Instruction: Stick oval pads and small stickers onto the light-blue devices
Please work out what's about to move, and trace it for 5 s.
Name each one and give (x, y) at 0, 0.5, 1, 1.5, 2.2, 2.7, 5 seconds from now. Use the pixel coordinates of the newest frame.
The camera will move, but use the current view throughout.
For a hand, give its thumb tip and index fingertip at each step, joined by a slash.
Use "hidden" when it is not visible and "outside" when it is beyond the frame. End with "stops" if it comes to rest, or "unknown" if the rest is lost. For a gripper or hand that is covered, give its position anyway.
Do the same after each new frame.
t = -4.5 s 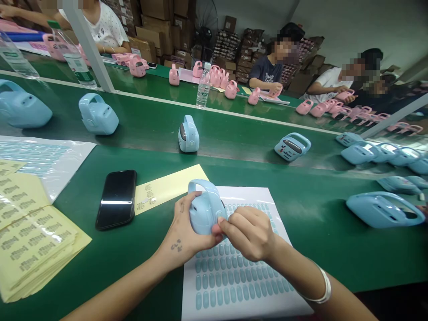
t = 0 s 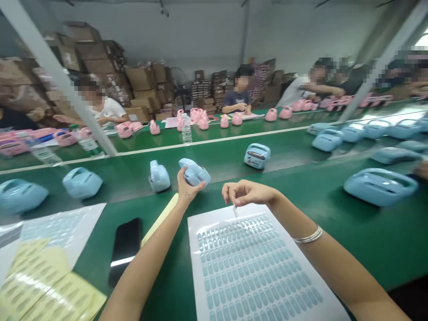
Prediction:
light-blue device with handle: hidden (194, 164) (187, 171) stops
light-blue device with handle: (257, 157) (256, 155) (241, 168) (215, 211) (199, 213) (197, 215) (173, 207)
right hand: (237, 207)/(237, 206) (261, 154)/(264, 141) (247, 157)/(252, 138) (230, 168)/(233, 167) (215, 215)/(218, 218) (210, 219)/(213, 223) outside

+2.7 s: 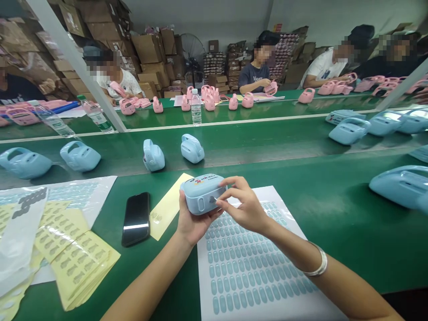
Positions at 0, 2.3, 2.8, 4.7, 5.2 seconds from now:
light-blue device with handle: (203, 193) (182, 185) (204, 199) hidden hidden
left hand: (181, 186)/(206, 183) (153, 193)/(174, 177) (180, 196)/(194, 182) unknown
right hand: (218, 198)/(219, 203) (211, 314)/(213, 301) (210, 313)/(210, 294) (236, 245)/(238, 248) (212, 269)/(225, 225)

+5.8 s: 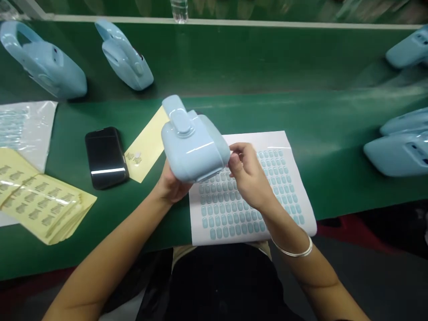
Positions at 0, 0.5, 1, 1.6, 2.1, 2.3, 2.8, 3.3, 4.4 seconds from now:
light-blue device with handle: (194, 143) (174, 131) (218, 177) (221, 180) (221, 179) (223, 181) (220, 179) (221, 181) (215, 179)
light-blue oval pad: hidden hidden (247, 185) (239, 170) (241, 166) (243, 166) (239, 165) (242, 168) hidden
left hand: (166, 180)/(195, 135) (153, 151)/(168, 123) (192, 217)/(212, 149) (204, 215)/(208, 153) (202, 213)/(204, 154) (204, 213)/(208, 156) (201, 210)/(204, 153) (205, 211)/(205, 152) (191, 179)/(215, 167)
right hand: (229, 157)/(225, 151) (208, 241)/(210, 236) (249, 187)/(254, 192) (234, 179)/(237, 181) (238, 177)/(239, 179) (242, 181)/(242, 181) (237, 176)/(240, 175) (236, 174)/(243, 175) (245, 140)/(213, 123)

